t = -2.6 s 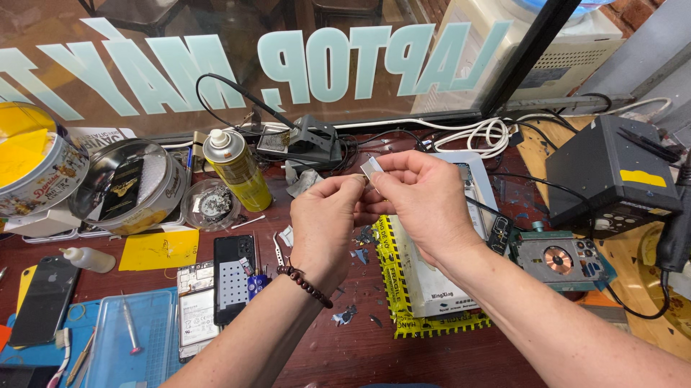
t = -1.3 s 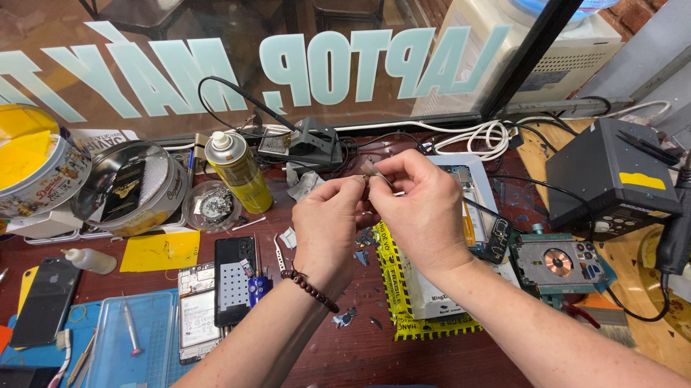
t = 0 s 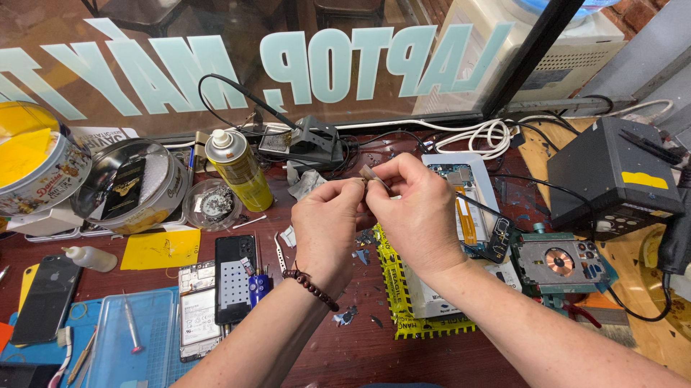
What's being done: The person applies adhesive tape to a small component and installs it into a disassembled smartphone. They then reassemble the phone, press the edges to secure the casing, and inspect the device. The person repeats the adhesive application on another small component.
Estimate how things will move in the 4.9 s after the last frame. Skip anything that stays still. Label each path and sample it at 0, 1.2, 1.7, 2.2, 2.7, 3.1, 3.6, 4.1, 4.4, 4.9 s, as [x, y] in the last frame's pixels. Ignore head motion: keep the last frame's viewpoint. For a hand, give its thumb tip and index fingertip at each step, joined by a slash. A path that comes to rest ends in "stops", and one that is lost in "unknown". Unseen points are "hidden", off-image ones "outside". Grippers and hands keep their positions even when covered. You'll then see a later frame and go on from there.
small metal razor blade: [370, 175] [369, 172] [369, 172] [369, 173] [386, 161] [384, 160] [400, 173] [402, 170] [404, 169] [405, 177]
tiny dark phone component: [365, 181] [364, 178] [364, 179] [364, 177] [358, 177] [364, 173] [366, 171] [377, 175] [372, 174] [373, 169]
left hand: [359, 182]/[369, 185] [358, 181]/[366, 181] [359, 181]/[367, 183] [362, 180]/[370, 181] [357, 181]/[366, 183] [359, 174]/[368, 179] [363, 175]/[371, 180] [369, 175]/[379, 183] [365, 174]/[375, 180] [362, 174]/[369, 165]
right hand: [370, 182]/[374, 179] [369, 179]/[374, 174] [369, 180]/[374, 176] [371, 180]/[377, 176] [389, 163]/[394, 161] [388, 169]/[375, 146] [377, 172]/[374, 165] [385, 167]/[378, 175] [379, 174]/[373, 169] [378, 174]/[379, 170]

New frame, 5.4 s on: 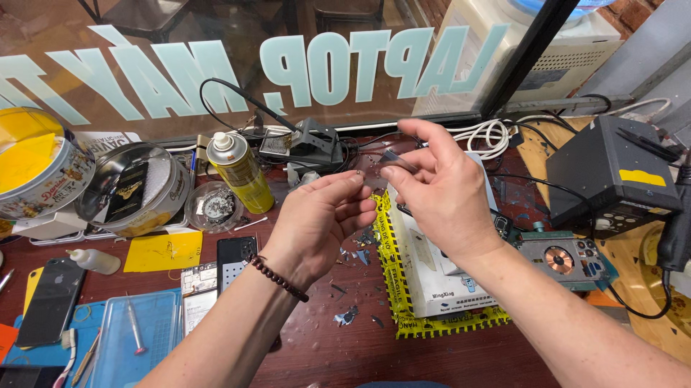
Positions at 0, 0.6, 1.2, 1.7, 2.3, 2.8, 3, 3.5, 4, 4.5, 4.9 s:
small metal razor blade: [397, 161] [374, 169] [368, 177] [366, 179] [365, 182] [367, 167] [392, 149] [376, 161] [381, 157] [375, 166] [376, 164]
tiny dark phone component: [360, 174] [359, 181] [361, 185] [360, 186] [362, 185] [368, 185] [370, 186] [370, 175] stops
left hand: [354, 177]/[358, 180] [357, 181]/[362, 189] [359, 185]/[360, 192] [358, 188]/[358, 197] [356, 187]/[358, 192] [358, 180]/[362, 185] [361, 186]/[370, 190] [360, 178]/[369, 182] stops
right hand: [389, 172]/[398, 136] [377, 177]/[371, 166] [374, 186]/[370, 175] [373, 187]/[368, 177] [375, 187]/[369, 182] [381, 170]/[381, 167] [395, 158]/[395, 154] [382, 168]/[377, 161] [387, 164]/[384, 160] [382, 174]/[376, 168] [384, 171]/[378, 167]

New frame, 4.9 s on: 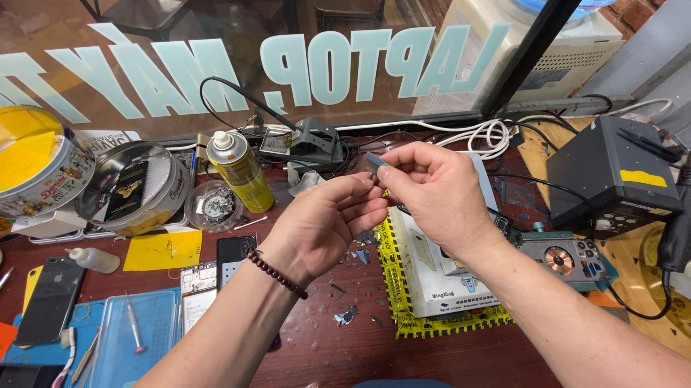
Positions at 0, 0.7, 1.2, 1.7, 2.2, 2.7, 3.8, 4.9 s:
small metal razor blade: [376, 163] [374, 160] [370, 167] [368, 172] [366, 174] [376, 165] stops
right hand: [384, 170]/[378, 166] [384, 168]/[378, 162] [378, 176]/[374, 164] [375, 180]/[371, 168] [375, 180]/[368, 173] [384, 173]/[378, 167] [386, 171]/[381, 165] [380, 172]/[377, 163]

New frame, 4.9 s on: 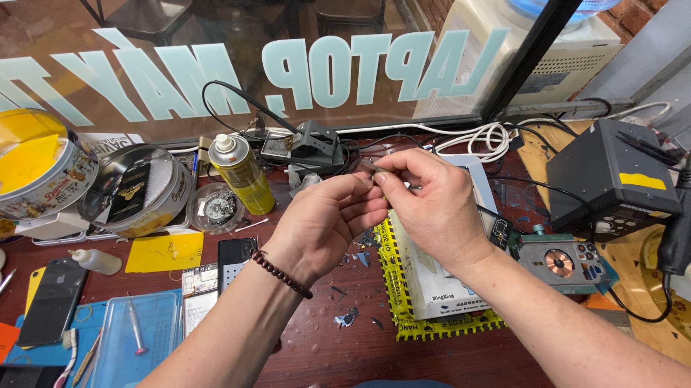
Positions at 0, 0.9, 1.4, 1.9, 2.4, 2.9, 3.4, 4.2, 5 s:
small metal razor blade: [373, 168] [370, 180] [388, 161] [396, 177] [393, 165] [381, 163] [375, 172] [381, 169] [375, 173]
tiny dark phone component: [370, 178] [368, 186] [357, 163] [369, 171] [368, 174] [366, 178] [367, 180] [378, 189] [378, 187]
left hand: [362, 177]/[369, 180] [362, 182]/[366, 186] [358, 172]/[362, 167] [362, 179]/[372, 178] [360, 183]/[365, 189] [360, 179]/[362, 183] [360, 181]/[362, 185] [374, 190]/[374, 201] [371, 192]/[374, 201]
right hand: [380, 176]/[376, 166] [383, 185]/[378, 177] [392, 176]/[383, 168] [388, 174]/[384, 168] [395, 176]/[381, 156] [382, 171]/[382, 167] [374, 182]/[376, 176] [382, 175]/[385, 171] [386, 172]/[384, 175]

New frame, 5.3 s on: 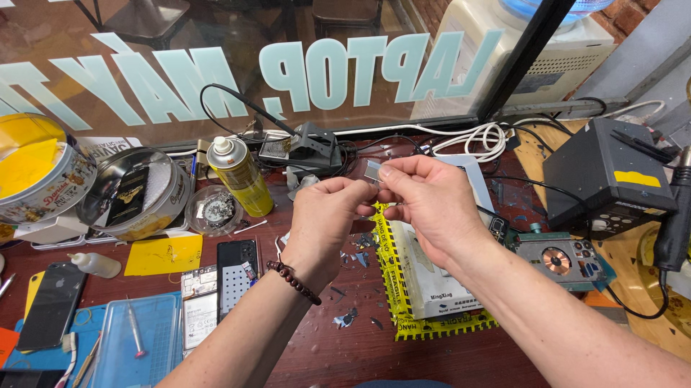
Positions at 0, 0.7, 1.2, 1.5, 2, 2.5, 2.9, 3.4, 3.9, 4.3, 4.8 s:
small metal razor blade: [374, 171] [374, 174] [373, 173] [373, 171] [372, 172] [370, 173] [369, 175] [393, 155] [376, 171] stops
right hand: [386, 169]/[383, 172] [384, 171]/[382, 174] [384, 171]/[382, 174] [384, 170]/[382, 172] [385, 170]/[381, 171] [383, 173]/[379, 174] [381, 175]/[377, 176] [403, 157]/[391, 148] [383, 176]/[375, 177] [385, 176]/[375, 170] [382, 179]/[373, 177]

